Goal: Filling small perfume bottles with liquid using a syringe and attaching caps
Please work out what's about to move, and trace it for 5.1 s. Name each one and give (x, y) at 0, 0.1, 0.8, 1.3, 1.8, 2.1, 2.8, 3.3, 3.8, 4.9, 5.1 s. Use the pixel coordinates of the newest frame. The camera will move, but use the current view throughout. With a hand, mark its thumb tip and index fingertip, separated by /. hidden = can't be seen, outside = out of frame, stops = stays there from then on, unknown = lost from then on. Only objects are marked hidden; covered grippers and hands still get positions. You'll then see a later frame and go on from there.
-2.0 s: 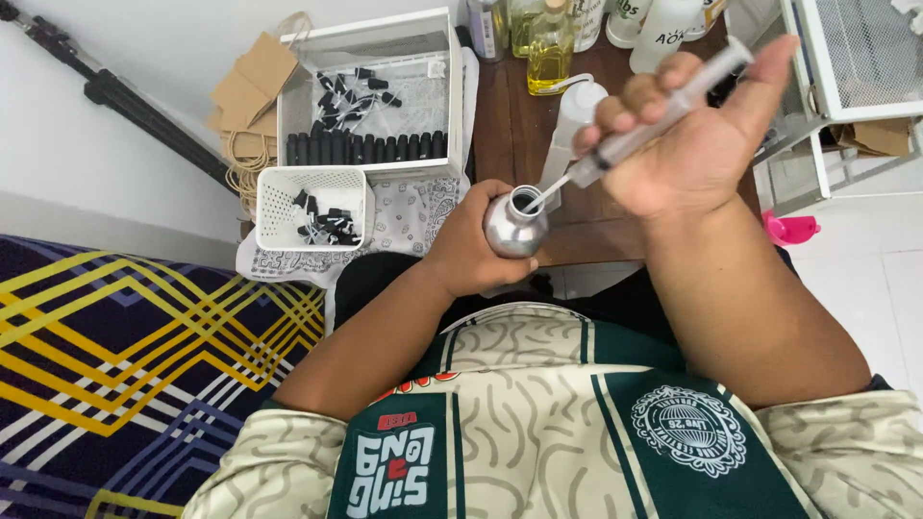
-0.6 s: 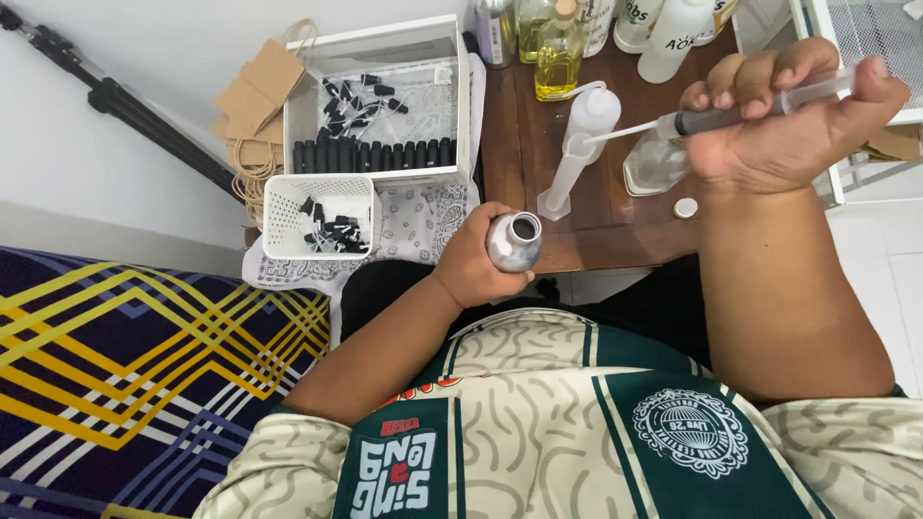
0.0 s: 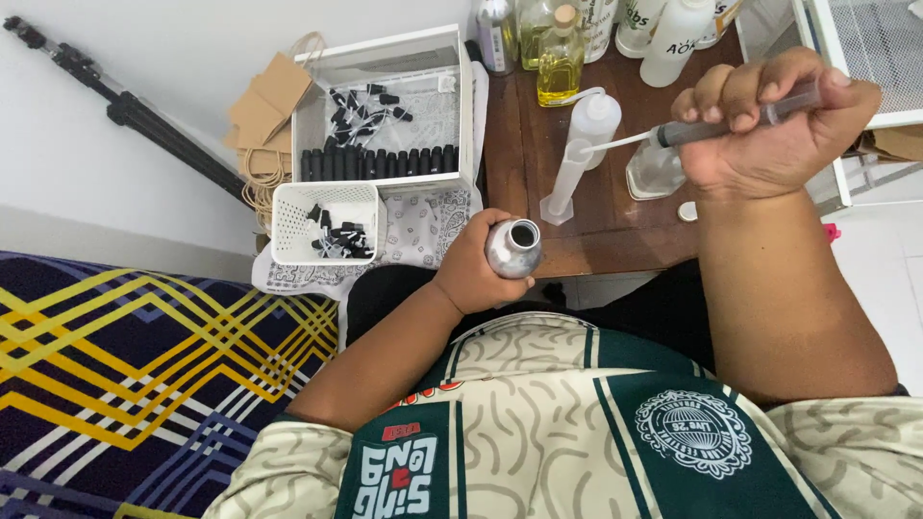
clear plastic syringe with thin tube: (724, 123) (729, 121) (772, 185) (607, 208) (595, 179) stops
silver aluminium bottle: (512, 249) (512, 250) (520, 251) (524, 255) (531, 253) (537, 245) (534, 252) (533, 256) (533, 256) (523, 259) (522, 259)
small round silver-white screw cap: (688, 212) (688, 212) (688, 212) (688, 212) (668, 213) (653, 213) (612, 215) (570, 235) (558, 234) (538, 241) (536, 244)
left hand: (527, 280)/(510, 220) (527, 280)/(510, 221) (536, 283)/(518, 223) (544, 287)/(519, 224) (556, 288)/(521, 221) (570, 281)/(525, 208) (561, 285)/(527, 216) (556, 289)/(533, 221) (552, 292)/(535, 222) (539, 296)/(523, 228) (538, 297)/(523, 228)
right hand: (827, 77)/(765, 99) (821, 79)/(768, 99) (773, 201)/(719, 210) (595, 247)/(600, 237) (663, 219)/(668, 222) (678, 215)/(671, 212) (605, 226)/(585, 202) (560, 250)/(547, 223) (553, 263)/(545, 222) (549, 263)/(577, 237) (537, 280)/(534, 233)

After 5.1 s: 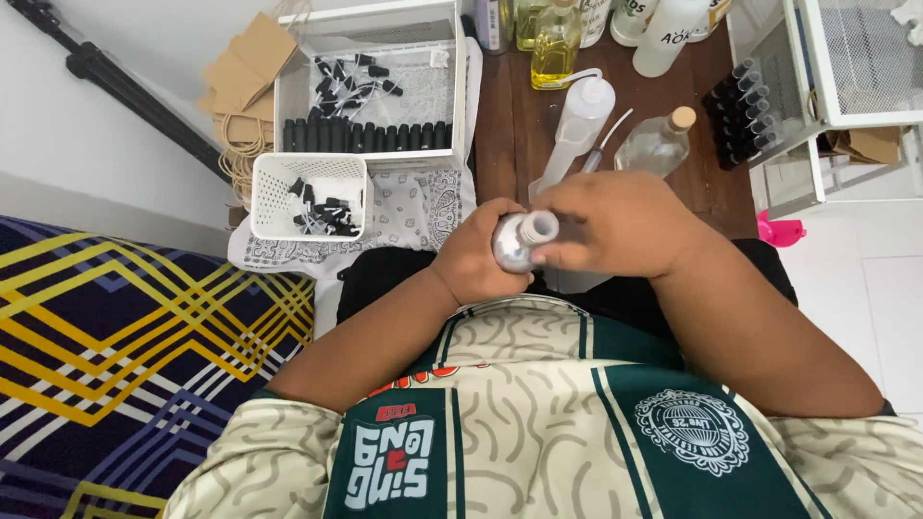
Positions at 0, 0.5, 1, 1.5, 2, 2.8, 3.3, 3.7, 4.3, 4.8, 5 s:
silver aluminium bottle: (516, 244) (503, 238) (499, 243) (599, 233) (685, 203) (690, 201) (693, 207) (686, 205) stops
small round silver-white screw cap: (541, 225) (519, 217) (515, 232) (621, 214) (718, 183) hidden hidden hidden hidden hidden hidden
left hand: (531, 283)/(518, 213) (522, 273)/(506, 203) (514, 278)/(511, 219) (490, 233)/(479, 187) (376, 220)/(347, 207) (380, 214)/(355, 225) (378, 210)/(337, 196) (372, 150)/(347, 146) (378, 141)/(343, 153) (367, 144)/(349, 153) (369, 150)/(349, 152)
right hand: (536, 263)/(534, 216) (517, 251)/(509, 198) (504, 268)/(499, 212) (595, 227)/(607, 202) (697, 192)/(716, 173) (682, 177)/(745, 165) (687, 187)/(742, 168) (686, 163)/(734, 168) (687, 151)/(725, 173) (689, 142)/(725, 169) (692, 144)/(724, 171)

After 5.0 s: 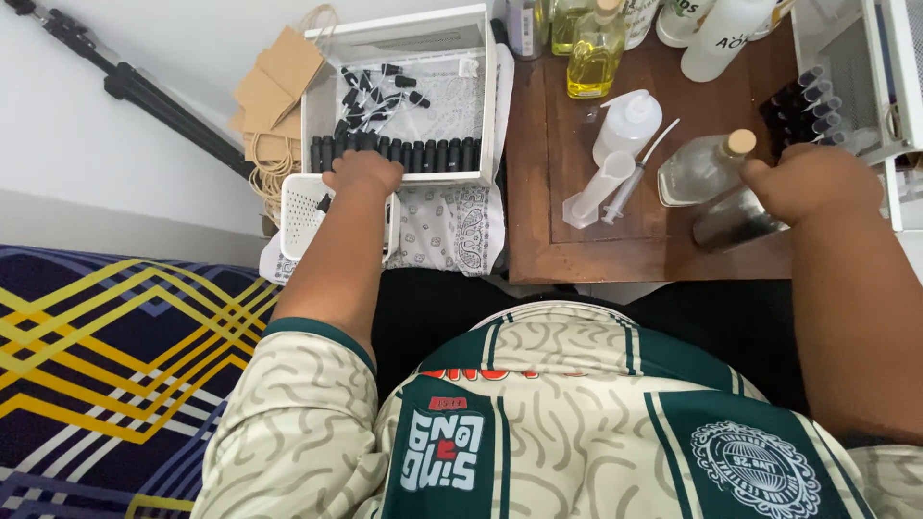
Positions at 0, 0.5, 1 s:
silver aluminium bottle: (736, 219) (729, 219) (706, 235)
bunch of small black perfume bottles: (359, 141) (359, 148) (365, 182)
left hand: (394, 166)/(373, 167) (380, 169)/(370, 164) (364, 190)/(380, 188)
right hand: (746, 161)/(781, 188) (749, 151)/(798, 180) (663, 164)/(708, 126)

